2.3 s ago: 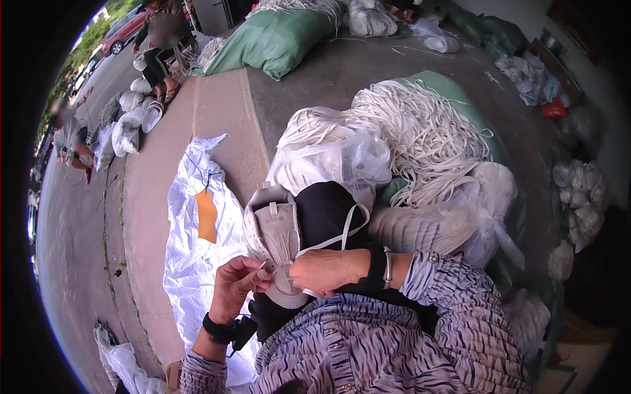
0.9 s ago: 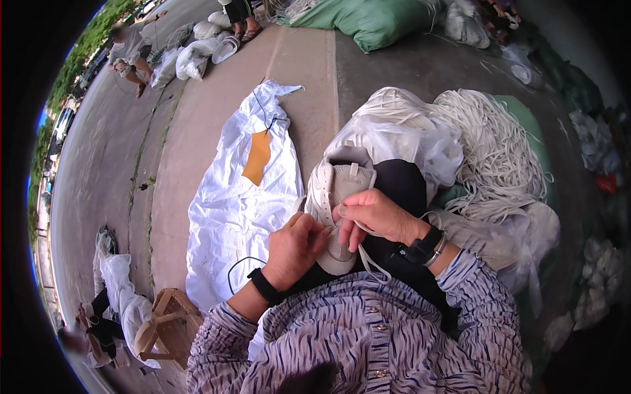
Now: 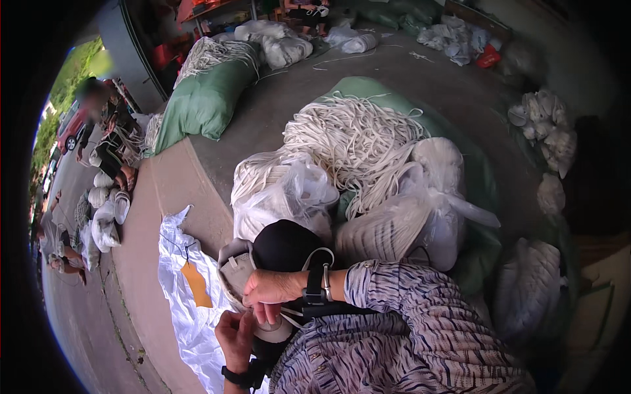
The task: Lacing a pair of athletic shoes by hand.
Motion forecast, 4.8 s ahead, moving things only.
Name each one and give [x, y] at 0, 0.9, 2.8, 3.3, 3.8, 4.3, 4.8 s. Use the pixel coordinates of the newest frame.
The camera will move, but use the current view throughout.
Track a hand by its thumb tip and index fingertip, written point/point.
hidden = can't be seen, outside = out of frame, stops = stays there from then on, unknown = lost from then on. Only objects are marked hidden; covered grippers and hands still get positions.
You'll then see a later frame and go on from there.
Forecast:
beige athletic shoe: [252, 292] [251, 289] [255, 290] [251, 315] [245, 304] [253, 295] [252, 295]
white flat shoelace: [291, 315] [311, 268] [290, 180] [294, 199] [301, 227] [262, 275] [259, 282]
left hand: [247, 314]/[244, 322] [249, 312]/[238, 315] [277, 314]/[245, 272] [260, 274]/[256, 248] [262, 277]/[273, 278] [248, 320]/[251, 312] [248, 316]/[239, 306]
right hand: [246, 302]/[255, 312] [253, 304]/[255, 301] [293, 28]/[285, 32] unknown

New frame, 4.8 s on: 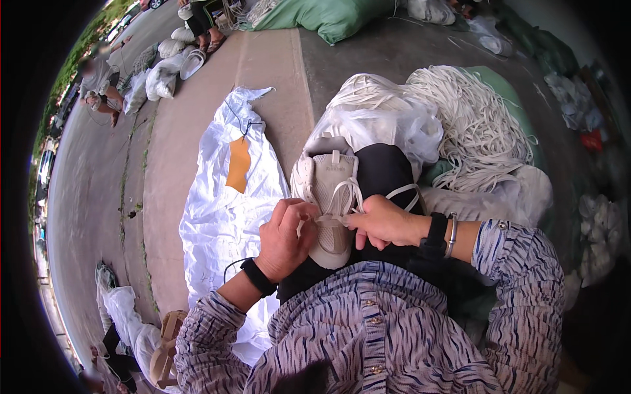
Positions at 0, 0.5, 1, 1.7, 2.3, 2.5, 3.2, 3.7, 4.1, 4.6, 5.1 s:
white flat shoelace: [345, 195] [350, 195] [367, 201] [328, 172] [342, 173] [348, 184] [355, 189] [345, 210] [323, 217] [303, 222] [336, 215]
left hand: [310, 224]/[311, 209] [330, 228]/[329, 219] [335, 227]/[337, 219] [332, 234]/[340, 215] [325, 238]/[318, 208] [313, 203]/[317, 187] [319, 214]/[318, 216] [203, 139]/[212, 162] [131, 195]/[131, 196] [82, 243]/[83, 237] [290, 194]/[295, 197]
right hand: [346, 219]/[353, 232] [343, 221]/[349, 233] [353, 223]/[352, 234] [325, 121]/[330, 145] [355, 149]/[365, 157] [355, 168]/[368, 154] [406, 168]/[415, 152] [487, 167]/[488, 170] [466, 180]/[470, 186] [411, 213]/[411, 219] [391, 184]/[376, 173]

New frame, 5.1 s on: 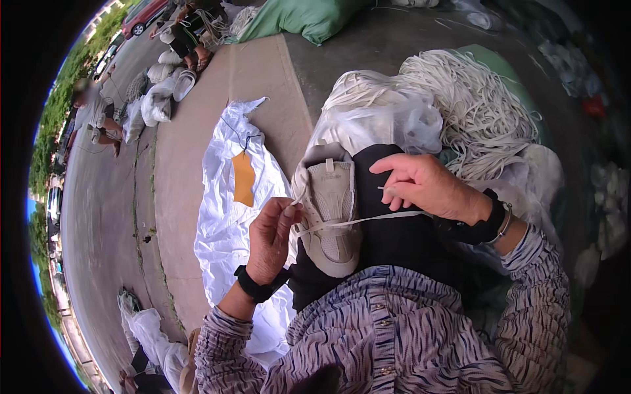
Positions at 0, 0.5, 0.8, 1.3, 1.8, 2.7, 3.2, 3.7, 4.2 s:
left hand: [292, 208]/[298, 210] [303, 235]/[306, 243] [318, 244]/[315, 253] [317, 219]/[322, 231] [315, 217]/[326, 224] [306, 225]/[314, 232] [310, 224]/[314, 233] [313, 228]/[316, 236] [312, 220]/[315, 229]
right hand: [393, 186]/[376, 176] [362, 219]/[368, 216] [358, 216]/[365, 214] [361, 219]/[363, 218] [365, 215]/[365, 211] [351, 216]/[354, 212] [348, 142]/[345, 157] [353, 224]/[358, 222] [354, 167]/[351, 176]

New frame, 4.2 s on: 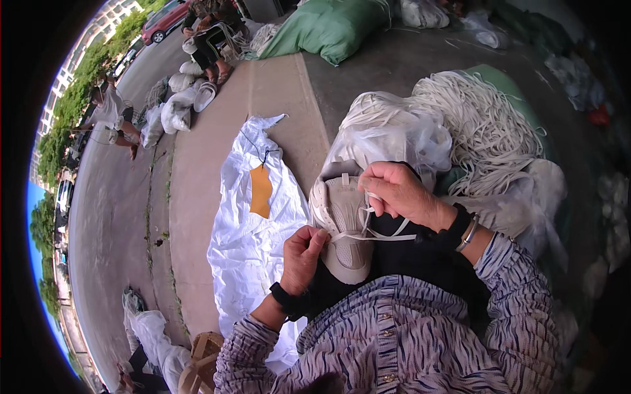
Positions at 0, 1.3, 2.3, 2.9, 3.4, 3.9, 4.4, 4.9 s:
white flat shoelace: [357, 235] [376, 223] [356, 227] [350, 231] [345, 230] [357, 228] [353, 224] [340, 229]
left hand: [324, 231]/[327, 240] [347, 211]/[343, 213] [354, 213]/[372, 219] [186, 234]/[187, 229] [310, 251]/[307, 245] [318, 226]/[320, 211] [325, 232]/[316, 222] [312, 233]/[304, 236]
right hand: [365, 181]/[362, 189] [385, 182]/[377, 188] [376, 189]/[367, 199] [532, 151]/[528, 149] [377, 204]/[377, 208] [409, 213]/[411, 213] [441, 171]/[442, 175] [357, 246]/[365, 240]

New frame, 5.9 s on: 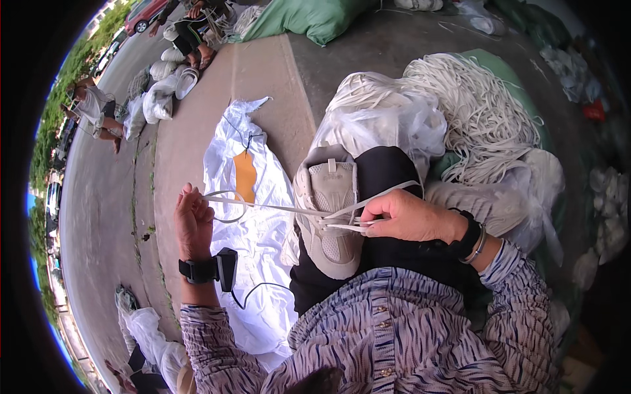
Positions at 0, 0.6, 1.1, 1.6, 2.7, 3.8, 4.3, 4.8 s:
beige athletic shoe: [328, 212] [322, 213] [327, 213] [325, 211] [328, 216] [326, 223] [325, 227] [323, 219]
white flat shoelace: [325, 217] [319, 222] [331, 225] [330, 225] [331, 226] [313, 227] [346, 226] [323, 221]
left hand: [194, 188]/[190, 192] [186, 215]/[187, 215] [289, 216]/[291, 204] [303, 225]/[303, 229] [316, 220]/[318, 205] [308, 192]/[319, 195] [355, 236]/[357, 205] [226, 171]/[248, 180]
right hand: [366, 232]/[365, 231] [419, 213]/[418, 222] [365, 207]/[371, 205] [361, 210]/[365, 210] [356, 211]/[354, 207] [316, 211]/[314, 213] [359, 191]/[355, 215] [412, 143]/[402, 171]

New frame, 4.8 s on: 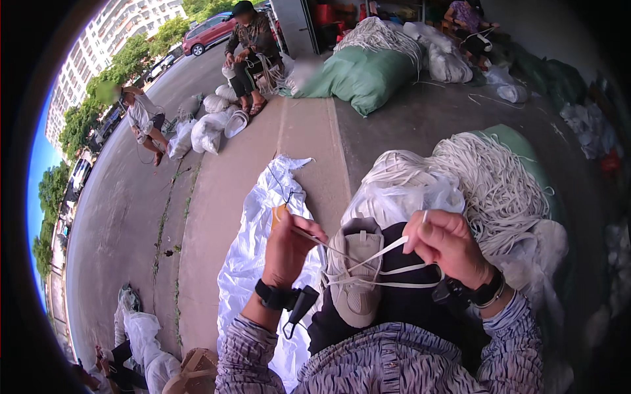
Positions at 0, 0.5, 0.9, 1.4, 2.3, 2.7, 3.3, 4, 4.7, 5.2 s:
white flat shoelace: [355, 274] [366, 275] [374, 279] [367, 273] [359, 274] [365, 271] [361, 269] [358, 265] [348, 270] [371, 267]
left hand: [278, 218]/[296, 230] [274, 245]/[284, 244] [351, 281]/[351, 274] [339, 278]/[334, 271] [334, 271]/[329, 270] [311, 226]/[318, 223] [289, 215]/[294, 212] [265, 222]/[271, 217] [264, 243]/[267, 238] [342, 246]/[343, 258]
right hand: [431, 221]/[421, 242] [495, 213]/[489, 215] [387, 261]/[388, 267] [436, 244]/[434, 244] [390, 268]/[386, 263] [393, 283]/[394, 276] [387, 282]/[389, 278] [392, 267]/[396, 262] [418, 277]/[421, 280] [432, 242]/[423, 229]

